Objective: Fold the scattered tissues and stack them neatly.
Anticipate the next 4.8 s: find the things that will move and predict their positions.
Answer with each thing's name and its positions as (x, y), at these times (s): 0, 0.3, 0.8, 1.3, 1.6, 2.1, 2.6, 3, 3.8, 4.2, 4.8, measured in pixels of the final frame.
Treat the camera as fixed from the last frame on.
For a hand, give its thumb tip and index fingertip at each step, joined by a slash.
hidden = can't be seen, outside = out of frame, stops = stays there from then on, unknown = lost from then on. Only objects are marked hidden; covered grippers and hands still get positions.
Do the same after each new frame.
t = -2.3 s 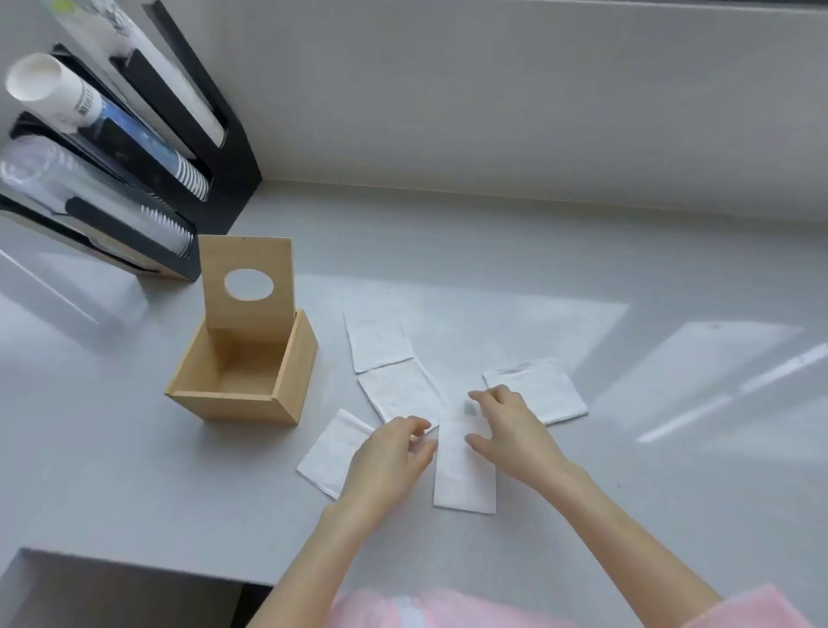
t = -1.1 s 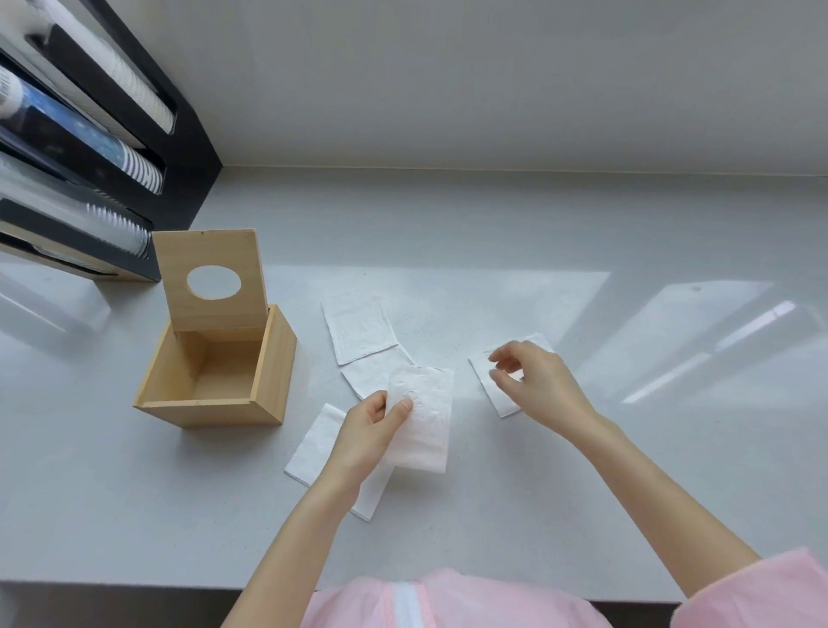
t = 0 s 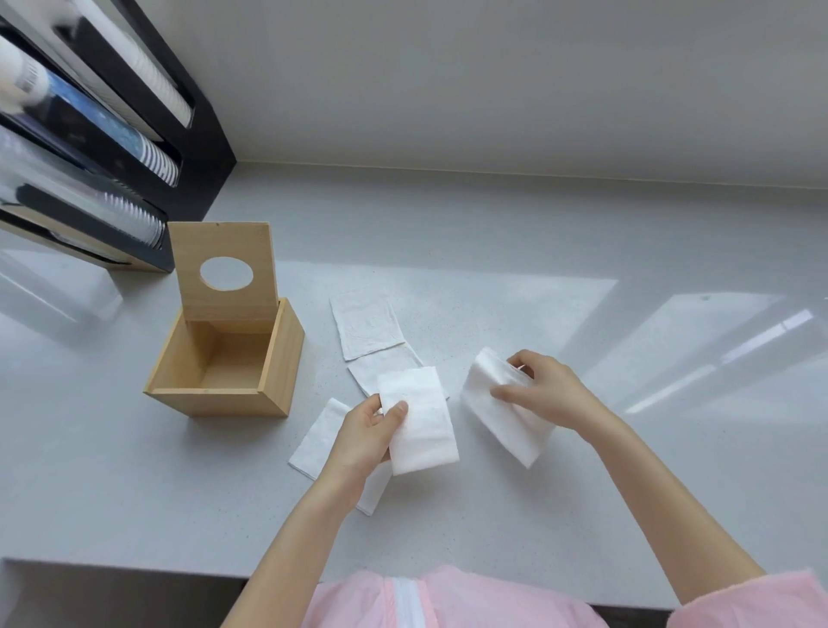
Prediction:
white tissue: (419, 420) (410, 419) (394, 437) hidden hidden hidden hidden hidden hidden hidden hidden
white tissue: (507, 407) (467, 421) (428, 437) (344, 459) (247, 481) (157, 503) (147, 497) (152, 499) hidden hidden hidden
white tissue: (326, 448) (326, 448) (326, 448) (326, 448) (326, 448) (326, 448) (300, 473) (204, 417) (203, 482) (217, 485) (243, 467)
left hand: (404, 398)/(417, 397) (406, 399)/(424, 394) (396, 406)/(428, 411) (364, 432)/(385, 428) (299, 450)/(320, 448) (249, 463)/(271, 458) (246, 463)/(268, 460) (246, 461)/(275, 458) (243, 457)/(278, 454) (264, 455)/(288, 452) (291, 448)/(304, 436)
right hand: (489, 385)/(498, 377) (445, 391)/(449, 381) (432, 407)/(428, 395) (382, 421)/(383, 412) (374, 413)/(372, 409) (346, 426)/(354, 395) (353, 419)/(354, 412) (320, 382)/(320, 396) (288, 441)/(285, 434) (303, 445)/(303, 437) (397, 380)/(429, 356)

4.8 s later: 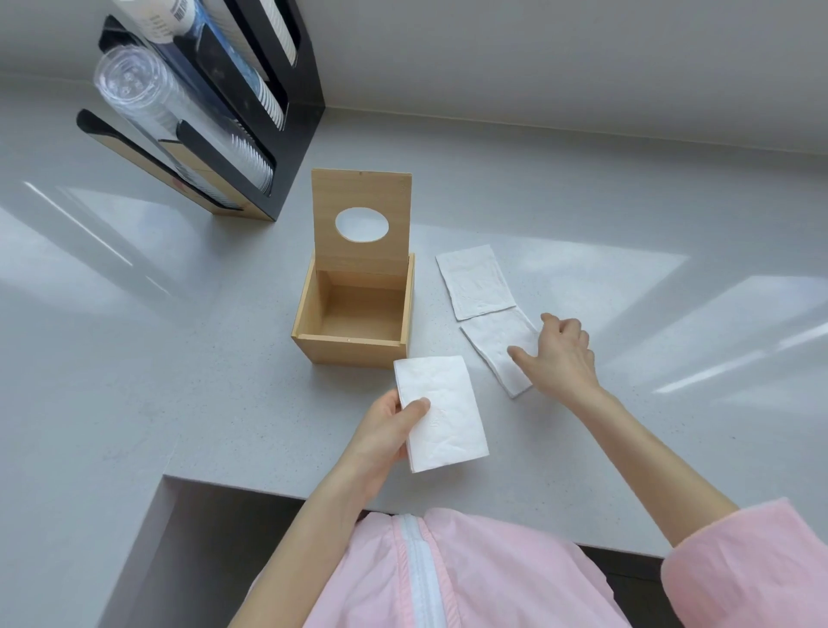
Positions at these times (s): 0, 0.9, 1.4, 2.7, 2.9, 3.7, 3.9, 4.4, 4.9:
white tissue: (441, 413) (456, 394) hidden hidden hidden hidden hidden hidden hidden
white tissue: (505, 348) (519, 360) (469, 382) (457, 396) (457, 396) (462, 434) hidden hidden hidden
white tissue: (475, 282) (475, 282) (475, 282) (475, 282) (476, 286) (463, 357) (461, 383) stops
left hand: (428, 399)/(440, 389) (436, 389)/(454, 383) (447, 377)/(466, 374) (442, 383)/(451, 371) (443, 384)/(452, 370) (451, 378)/(466, 370) (439, 369)/(463, 370) (445, 370)/(461, 371) (449, 380)/(458, 367)
right hand: (514, 343)/(542, 322) (540, 352)/(535, 351) (485, 383)/(479, 367) (490, 304)/(510, 299) (496, 310)/(501, 316) (482, 385)/(478, 383) (477, 414)/(474, 413) (481, 424)/(478, 425) (474, 416)/(475, 403)

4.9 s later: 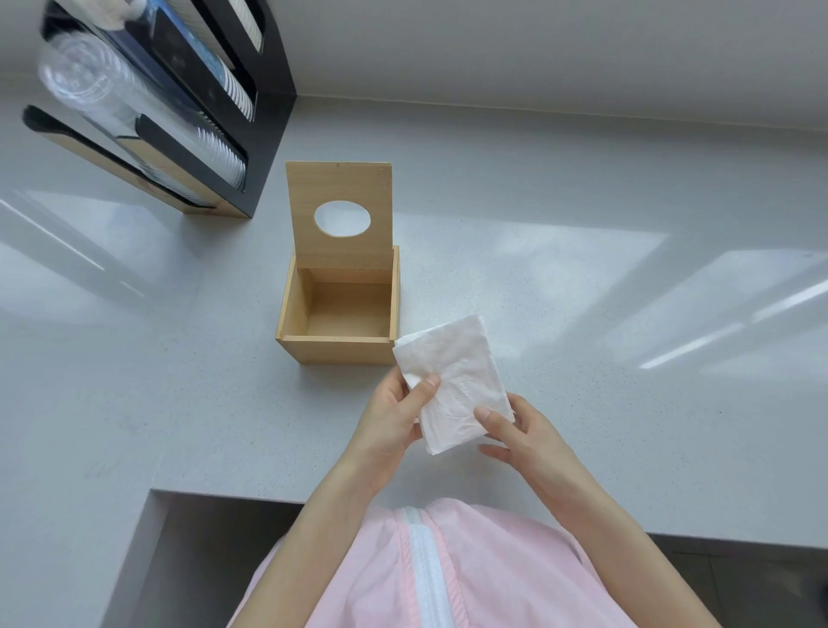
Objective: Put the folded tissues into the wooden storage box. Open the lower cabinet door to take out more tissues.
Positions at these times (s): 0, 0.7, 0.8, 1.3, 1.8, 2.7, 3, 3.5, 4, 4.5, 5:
white tissue: (454, 383) (406, 369) (389, 356) (343, 301) (341, 306) (347, 314) (338, 314) (342, 321) stops
left hand: (441, 375)/(449, 361) (356, 351)/(362, 345) (341, 335)/(345, 334) (299, 290)/(294, 296) (305, 293)/(301, 284) (311, 301)/(323, 298) (311, 308)/(300, 324) (321, 294)/(332, 295) (320, 358)/(299, 297) (345, 532)/(303, 462) outside/(294, 556)
right hand: (468, 410)/(468, 395) (447, 377)/(443, 368) (437, 356)/(431, 353) (389, 281)/(391, 282) (379, 278)/(379, 279) (387, 277)/(375, 278) (372, 312)/(369, 331) (354, 300)/(349, 285) (372, 383)/(389, 300) (423, 543)/(431, 452) outside/(430, 547)

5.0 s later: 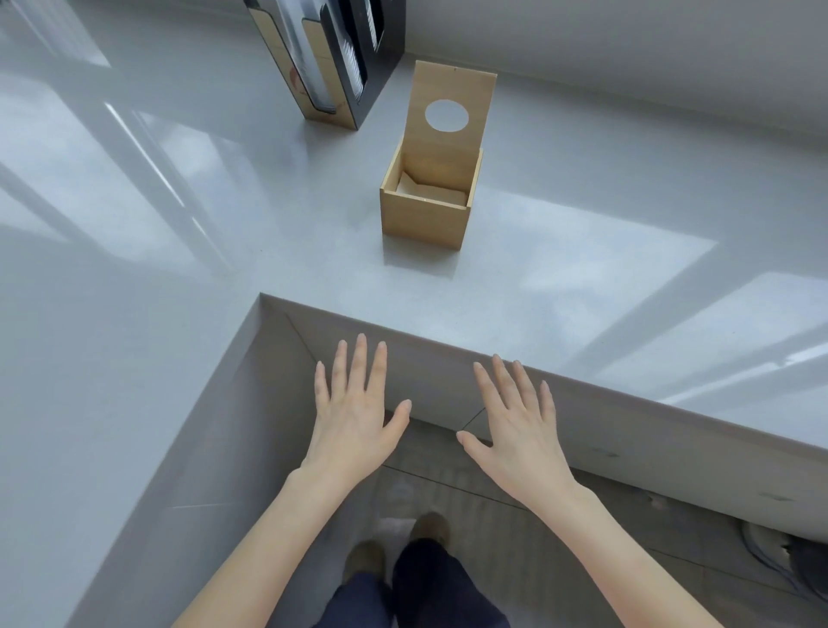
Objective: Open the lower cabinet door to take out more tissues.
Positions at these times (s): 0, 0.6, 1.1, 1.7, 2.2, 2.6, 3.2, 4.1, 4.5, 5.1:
white cabinet door: (414, 375) (414, 375) (414, 375) (406, 380) (376, 408) (352, 427) (286, 460) (253, 445) stops
left hand: (403, 393)/(375, 334) (387, 406)/(376, 357) (409, 393)/(403, 349) (416, 381)/(406, 349) (392, 411)/(385, 388) (372, 443)/(358, 414) (284, 478)/(285, 431) (342, 447)/(329, 398) (374, 423)/(359, 379) (369, 391)/(361, 353)
right hand: (459, 419)/(478, 351) (425, 423)/(442, 371) (449, 401)/(457, 359) (466, 404)/(470, 365) (438, 449)/(427, 423) (395, 495)/(384, 463) (268, 549)/(277, 496) (366, 476)/(382, 426) (394, 444)/(408, 398) (389, 412)/(406, 372)

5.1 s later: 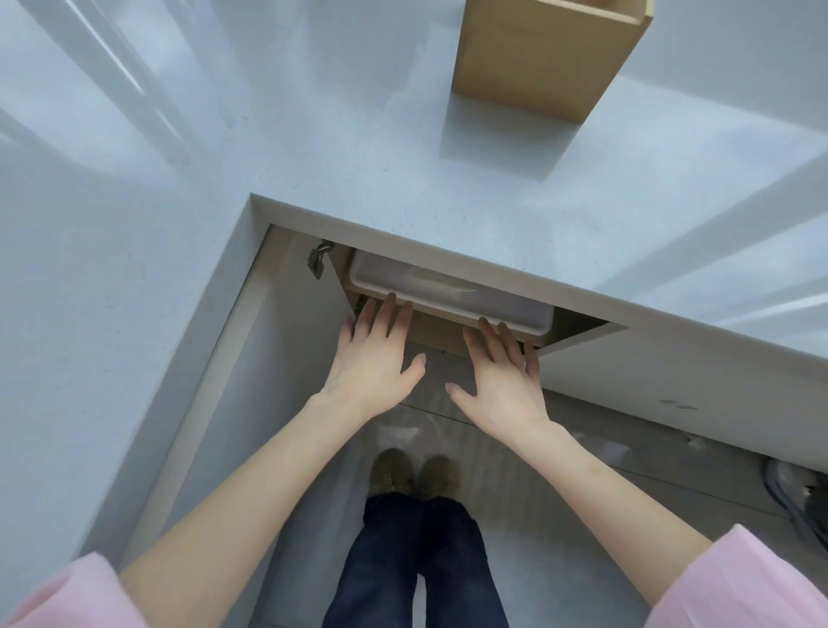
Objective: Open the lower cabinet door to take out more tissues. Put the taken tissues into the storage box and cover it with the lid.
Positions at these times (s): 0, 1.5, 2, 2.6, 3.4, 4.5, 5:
stack of white tissues: (433, 284) (444, 276) (442, 326) (407, 387) (503, 173) outside outside
left hand: (421, 347)/(406, 291) (423, 270)/(417, 277) (417, 325)/(410, 321) (387, 369)/(402, 360) (479, 140)/(483, 152) outside outside
right hand: (447, 373)/(467, 318) (454, 278)/(469, 270) (460, 334)/(468, 318) (458, 377)/(463, 339) (579, 175)/(582, 122) outside outside

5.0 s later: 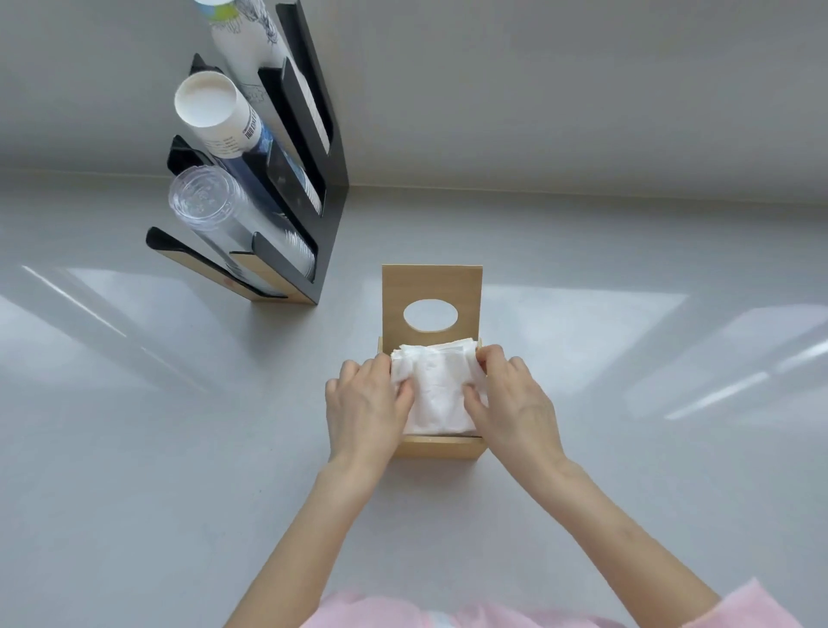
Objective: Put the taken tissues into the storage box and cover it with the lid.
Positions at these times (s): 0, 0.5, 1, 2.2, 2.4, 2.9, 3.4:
stack of white tissues: (437, 386) (436, 404) (440, 411) (431, 398) (431, 398) (431, 398) hidden
wooden box lid with oval hole: (431, 315) (431, 315) (431, 315) (432, 314) (432, 301) (439, 283) (438, 322)
left hand: (400, 371)/(387, 385) (399, 392)/(398, 386) (411, 395)/(408, 388) (399, 278)/(394, 258) (401, 262)/(397, 251) (407, 269)/(406, 266) (398, 363)/(404, 355)
right hand: (473, 381)/(475, 370) (476, 399)/(465, 388) (471, 392)/(460, 396) (463, 288)/(463, 266) (467, 273)/(465, 255) (480, 277)/(469, 276) (478, 364)/(465, 335)

